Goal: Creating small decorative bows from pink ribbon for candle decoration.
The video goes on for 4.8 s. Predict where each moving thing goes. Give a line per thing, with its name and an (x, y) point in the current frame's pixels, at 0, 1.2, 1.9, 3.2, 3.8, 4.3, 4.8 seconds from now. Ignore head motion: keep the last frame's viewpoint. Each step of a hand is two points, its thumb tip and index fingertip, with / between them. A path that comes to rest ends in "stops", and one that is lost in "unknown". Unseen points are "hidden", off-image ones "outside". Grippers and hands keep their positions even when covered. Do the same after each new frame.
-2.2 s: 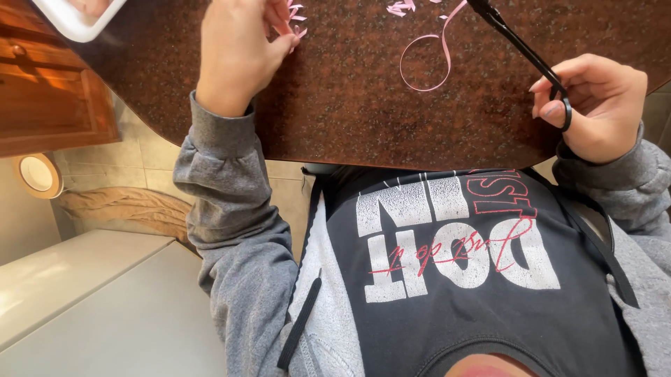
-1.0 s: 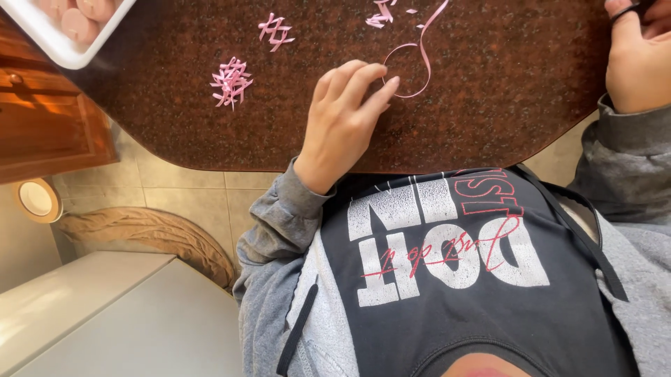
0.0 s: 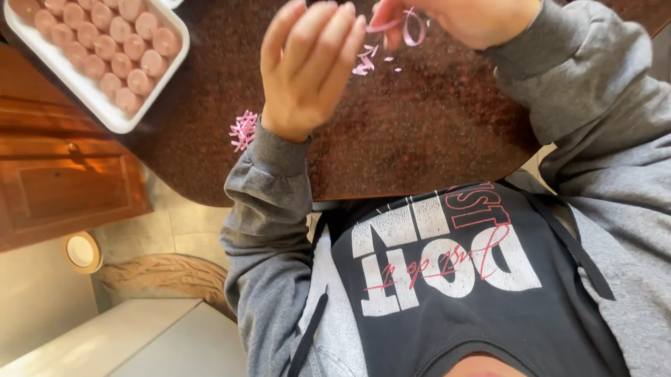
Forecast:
long pink ribbon: (409, 25) (395, 27) (401, 58) (384, 59) (376, 19) (374, 27) (369, 23)
left hand: (355, 32)/(360, 22) (374, 55)/(377, 45) (379, 53)/(383, 20) (366, 42)/(364, 36) (374, 56)/(376, 40) (377, 42)/(380, 8) (374, 31)/(379, 9)

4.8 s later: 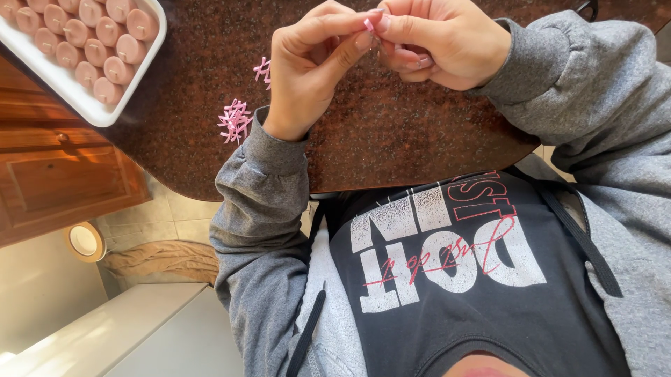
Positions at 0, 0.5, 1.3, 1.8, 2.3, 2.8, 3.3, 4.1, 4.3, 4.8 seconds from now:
long pink ribbon: (370, 26) (366, 24) (393, 44) (393, 39) (393, 46) (372, 44) (380, 44) (393, 124) (389, 104) (388, 133)
left hand: (371, 38)/(375, 16) (345, 24)/(348, 21) (374, 43)/(374, 42) (363, 24)/(362, 19) (364, 18)/(365, 11) (358, 21)/(357, 18) (358, 29)/(360, 23) (358, 151)/(365, 155) (361, 192)/(364, 195) (362, 146)/(367, 148)
right hand: (380, 22)/(381, 44) (388, 19)/(381, 39) (387, 32)/(367, 33) (383, 27)/(372, 13) (384, 8)/(384, 22) (380, 17)/(377, 25) (387, 16)/(372, 28) (379, 146)/(386, 129) unknown

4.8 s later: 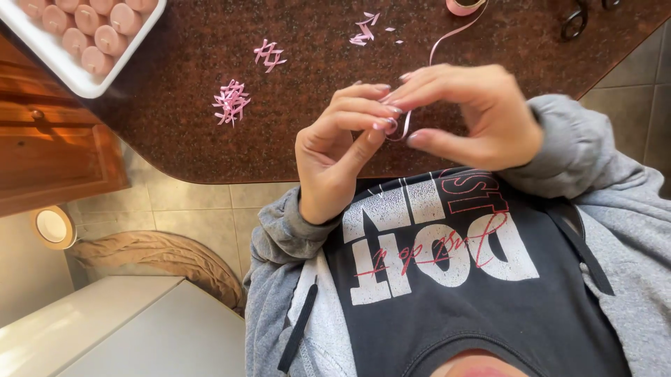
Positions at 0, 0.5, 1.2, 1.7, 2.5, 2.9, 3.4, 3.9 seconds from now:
long pink ribbon: (407, 117) (416, 112) (411, 104) (405, 113) (408, 108) (421, 110) (425, 110) (416, 125)
left hand: (381, 130)/(387, 132) (386, 123)/(393, 123) (390, 113)/(394, 110) (397, 114)/(402, 111) (397, 115)/(405, 115) (386, 106)/(392, 101) (383, 111)/(388, 106) (398, 109)/(403, 109)
right hand: (412, 133)/(398, 105) (410, 96)/(420, 96) (404, 98)/(419, 99) (404, 107)/(409, 105) (405, 116)/(409, 111) (387, 117)/(401, 105) (389, 114)/(400, 108) (408, 107)/(411, 104)

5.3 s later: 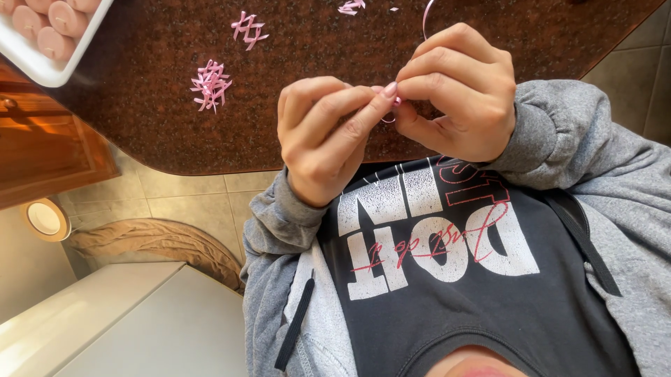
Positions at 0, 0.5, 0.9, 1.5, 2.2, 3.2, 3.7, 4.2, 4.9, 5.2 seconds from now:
long pink ribbon: (394, 103) (391, 98) (389, 103) (401, 111) (395, 105) (399, 109) (409, 94) (396, 86) (401, 98) (412, 113)
left hand: (374, 106)/(391, 90) (369, 100)/(383, 90) (376, 95)/(388, 86) (379, 87)/(380, 89) (382, 91)/(382, 90) (380, 100)/(378, 96) (374, 97)/(366, 62) (370, 97)/(378, 80) (391, 116)/(390, 114) (398, 118)/(402, 94)
right hand: (393, 103)/(399, 92) (394, 92)/(403, 88) (391, 99)/(398, 89) (399, 83)/(392, 63) (389, 84)/(392, 83) (392, 94)/(386, 76) (415, 70)/(400, 25) (407, 83)/(413, 92) (412, 106)/(409, 104) (409, 114)/(410, 113)

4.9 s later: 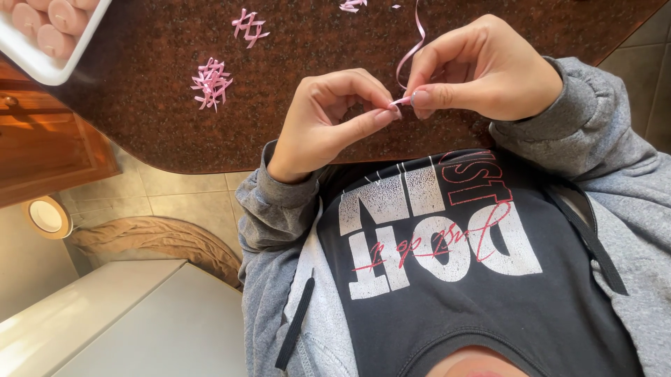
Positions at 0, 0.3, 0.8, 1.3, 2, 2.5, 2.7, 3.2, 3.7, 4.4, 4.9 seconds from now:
long pink ribbon: (403, 96) (413, 111) (421, 111) (412, 98) (411, 105) (404, 95) (403, 96) (404, 112) (397, 106) (398, 104) (393, 101)
left hand: (392, 114)/(391, 112) (400, 116)/(404, 92) (405, 115)/(405, 100) (380, 102)/(382, 102) (402, 108)/(400, 106) (392, 96)/(393, 94) (393, 98)/(397, 95) (398, 118)/(399, 108) (389, 98)/(385, 90) (389, 96)/(380, 82) (397, 122)/(379, 96)
right hand: (413, 104)/(411, 102) (410, 113)/(411, 111) (409, 109)/(409, 111) (421, 97)/(419, 100) (406, 97)/(402, 93) (406, 90)/(412, 90) (404, 91)/(411, 93) (399, 116)/(399, 114) (386, 99)/(396, 102) (396, 82)/(403, 89) (420, 112)/(397, 114)

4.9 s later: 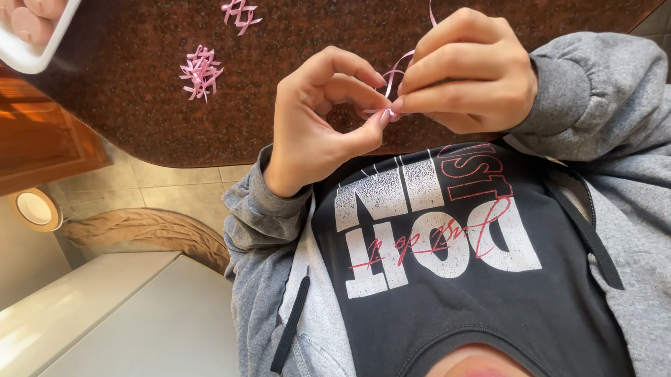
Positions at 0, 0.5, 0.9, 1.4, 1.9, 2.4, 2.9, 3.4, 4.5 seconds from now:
long pink ribbon: (391, 92) (396, 75) (395, 103) (405, 86) (407, 80) (406, 78) (413, 76) (403, 70) (406, 108)
left hand: (396, 115)/(376, 87) (392, 121)/(373, 67) (393, 112)/(368, 75) (391, 106)/(358, 73) (395, 97)/(366, 64) (387, 87)/(375, 73) (388, 83)/(373, 75) (396, 89)/(371, 54) (398, 121)/(404, 100)
right hand: (420, 104)/(395, 106) (412, 113)/(399, 110) (421, 76)/(406, 72) (398, 89)/(405, 93) (396, 75)/(405, 84) (393, 79)/(410, 82) (393, 68)/(406, 76) (398, 65)/(413, 78) (414, 99)/(432, 117)

